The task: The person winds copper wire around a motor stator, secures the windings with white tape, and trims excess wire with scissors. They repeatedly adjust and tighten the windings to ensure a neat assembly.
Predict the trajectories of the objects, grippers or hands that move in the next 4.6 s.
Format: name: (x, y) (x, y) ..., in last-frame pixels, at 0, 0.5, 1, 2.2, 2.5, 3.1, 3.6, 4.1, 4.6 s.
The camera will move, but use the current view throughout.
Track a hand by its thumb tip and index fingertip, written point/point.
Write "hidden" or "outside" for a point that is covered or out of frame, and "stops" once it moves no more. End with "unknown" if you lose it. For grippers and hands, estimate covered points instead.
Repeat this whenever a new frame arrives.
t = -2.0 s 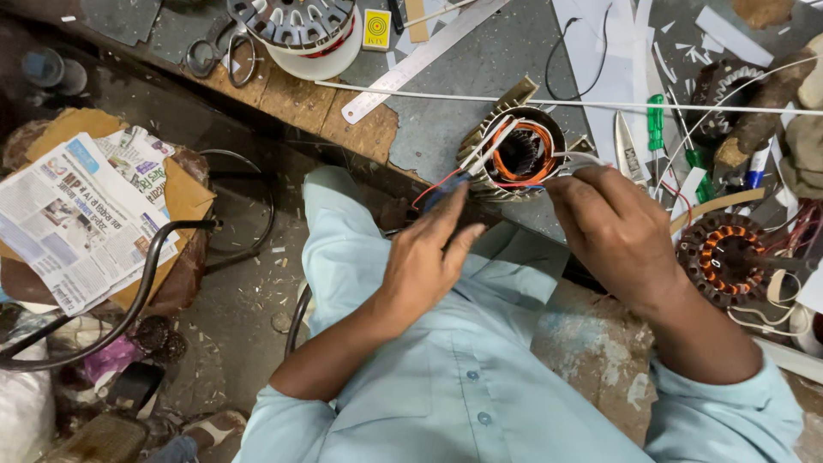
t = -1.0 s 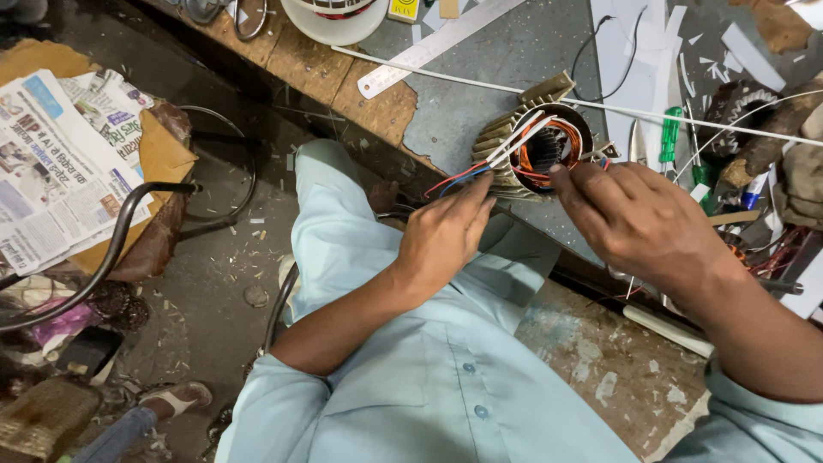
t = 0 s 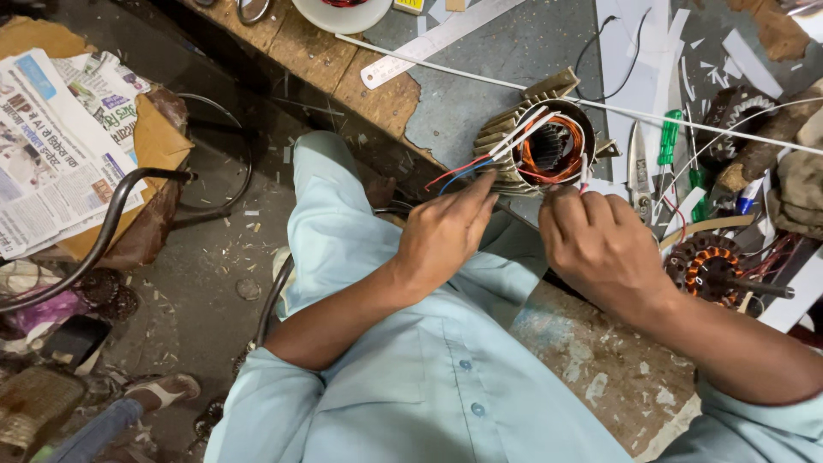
left hand: (493, 204)/(491, 174) (496, 203)/(496, 172) (492, 193)/(493, 169) (497, 195)/(496, 173) (502, 191)/(495, 170) (460, 205)/(451, 203) (435, 218)/(424, 216) (498, 203)/(491, 168) (486, 197)/(489, 177)
right hand: (561, 215)/(565, 207) (593, 190)/(564, 169) (568, 171)/(563, 160) (569, 170)/(558, 154) (559, 167)/(552, 154) (600, 153)/(580, 150) (579, 173)/(549, 165) (585, 178)/(547, 162) (586, 182)/(557, 166)

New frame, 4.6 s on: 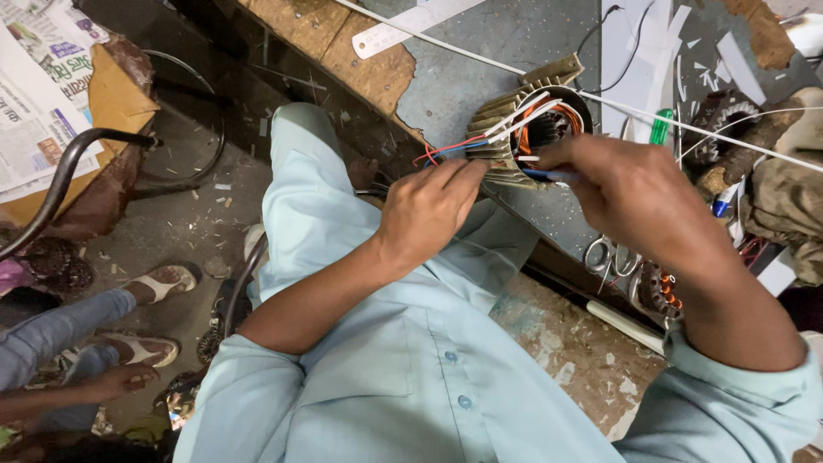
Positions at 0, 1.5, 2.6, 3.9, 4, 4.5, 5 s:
left hand: (476, 183)/(481, 163) (484, 190)/(484, 167) (490, 170)/(482, 165) (447, 193)/(442, 196) (444, 199)/(442, 196) (437, 206)/(428, 190) (544, 177)/(540, 167)
right hand: (578, 175)/(551, 157) (558, 159)/(570, 156) (537, 173)/(539, 150) (551, 181)/(533, 169) (554, 180)/(531, 169) (603, 163)/(571, 149) (561, 170)/(553, 147)

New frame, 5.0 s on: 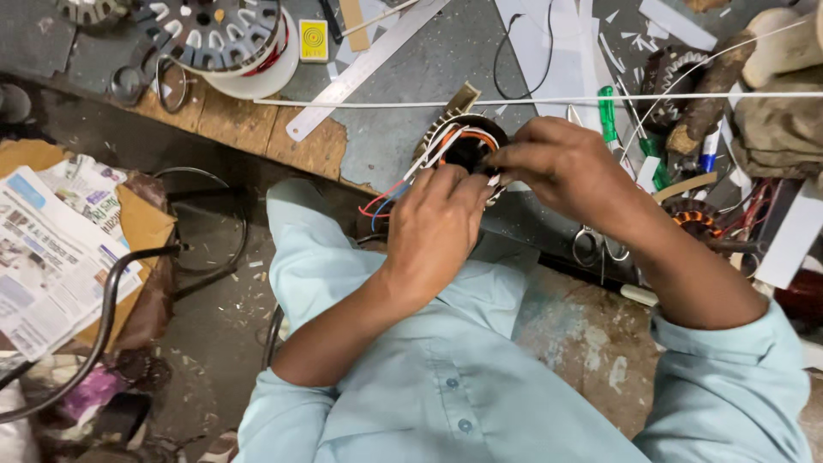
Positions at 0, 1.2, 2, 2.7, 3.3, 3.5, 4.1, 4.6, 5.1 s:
left hand: (489, 192)/(482, 183) (373, 208)/(373, 199) (427, 237)/(436, 219) (443, 207)/(433, 198) (447, 211)/(436, 198) (443, 233)/(445, 206) (455, 197)/(460, 204) (420, 243)/(416, 239) (397, 264)/(390, 260)
right hand: (510, 178)/(491, 160) (452, 215)/(429, 202) (495, 240)/(461, 234) (486, 150)/(494, 146) (502, 173)/(485, 169) (488, 165)/(479, 160) (515, 159)/(462, 154) (486, 163)/(458, 163) (490, 171)/(455, 164)

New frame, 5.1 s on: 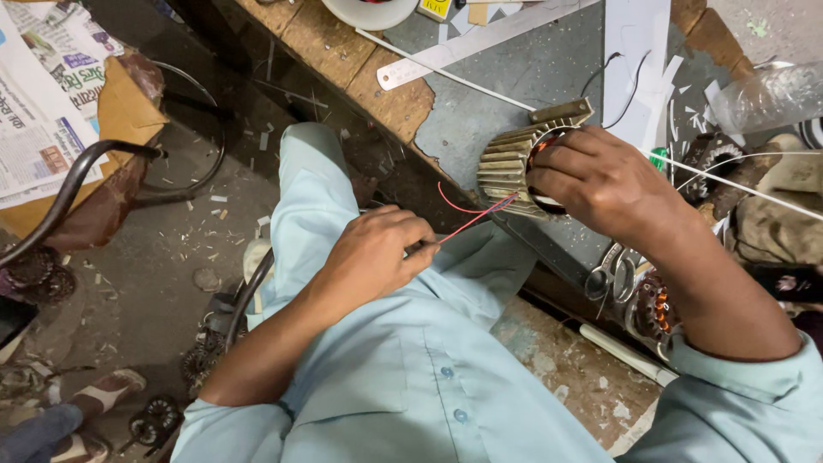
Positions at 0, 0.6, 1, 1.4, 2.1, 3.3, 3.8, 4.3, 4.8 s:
motor stator in finned housing with lead wires: (534, 167) (533, 167) (534, 168) (543, 168) (537, 179) (527, 181) (529, 184) (542, 173) (542, 175)
left hand: (434, 248)/(425, 242) (428, 223)/(417, 222) (428, 241)/(417, 238) (411, 218)/(400, 215) (525, 166)/(527, 152) (469, 219)/(466, 213) (506, 176)/(522, 160) (521, 260)/(514, 242) (491, 209)/(485, 199)
right hand: (558, 189)/(530, 171) (543, 173)/(544, 163) (558, 158)/(540, 167) (604, 176)/(601, 158) (560, 263)/(552, 245) (541, 202)/(523, 172) (541, 254)/(559, 246) (521, 250)/(521, 228) (541, 217)/(546, 200)

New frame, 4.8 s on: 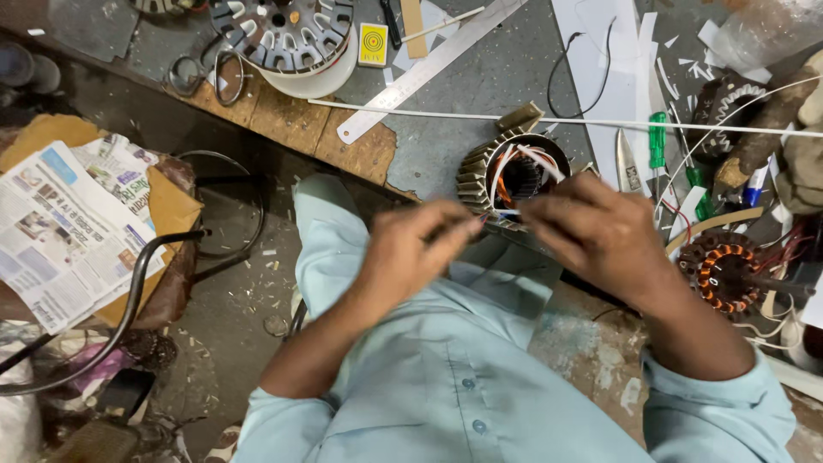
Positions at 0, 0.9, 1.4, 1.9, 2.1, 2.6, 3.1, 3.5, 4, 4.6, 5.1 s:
left hand: (473, 226)/(467, 216) (491, 220)/(487, 225) (488, 208)/(489, 199) (481, 221)/(479, 214) (473, 224)/(469, 224) (478, 220)/(473, 209) (467, 246)/(466, 240) (445, 267)/(448, 256) (437, 244)/(432, 241) (433, 249)/(420, 238) (504, 184)/(501, 164)
right hand: (528, 221)/(526, 204) (523, 256)/(517, 243) (534, 255)/(506, 225) (563, 210)/(525, 186) (554, 193)/(522, 187) (565, 200)/(518, 191) (554, 195)/(516, 192) (540, 193)/(506, 180) (516, 196)/(503, 181) (570, 147)/(562, 129) (519, 167)/(519, 148)

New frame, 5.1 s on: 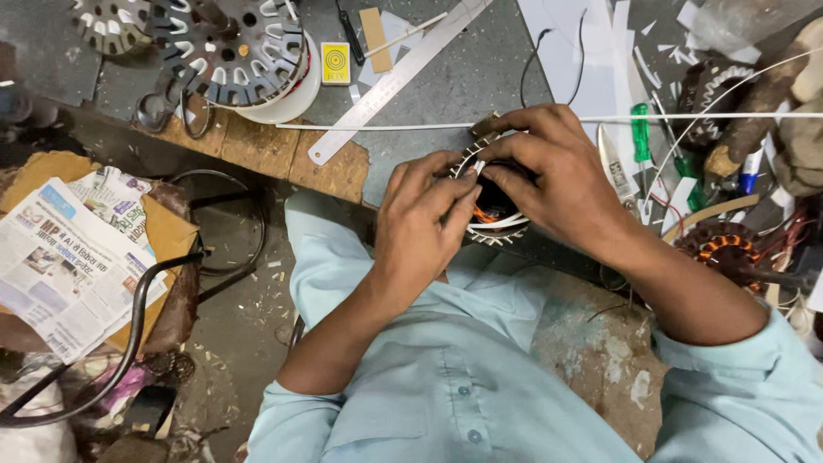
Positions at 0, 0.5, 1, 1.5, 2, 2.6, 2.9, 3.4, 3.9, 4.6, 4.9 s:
motor stator in finned housing with lead wires: (494, 193) (486, 197) (486, 193) (493, 186) (483, 161) (477, 162) (491, 166) (489, 158) (495, 162) (484, 160) (488, 161)
left hand: (476, 192)/(472, 172) (449, 247)/(438, 231) (447, 254)/(448, 248) (436, 246)/(422, 222) (423, 267)/(435, 250) (432, 189)/(433, 127) (464, 177)/(441, 135) (450, 141)/(442, 118) (474, 160)/(506, 140) (478, 106)/(477, 73) (478, 113)/(494, 88)
right hand: (492, 172)/(489, 153) (505, 210)/(470, 194) (502, 201)/(473, 189) (578, 201)/(575, 192) (599, 244)/(601, 232) (461, 217)/(518, 183) (503, 191)/(532, 156) (537, 169)/(548, 138) (564, 87)/(560, 77) (506, 113)/(498, 92) (502, 96)/(529, 48)

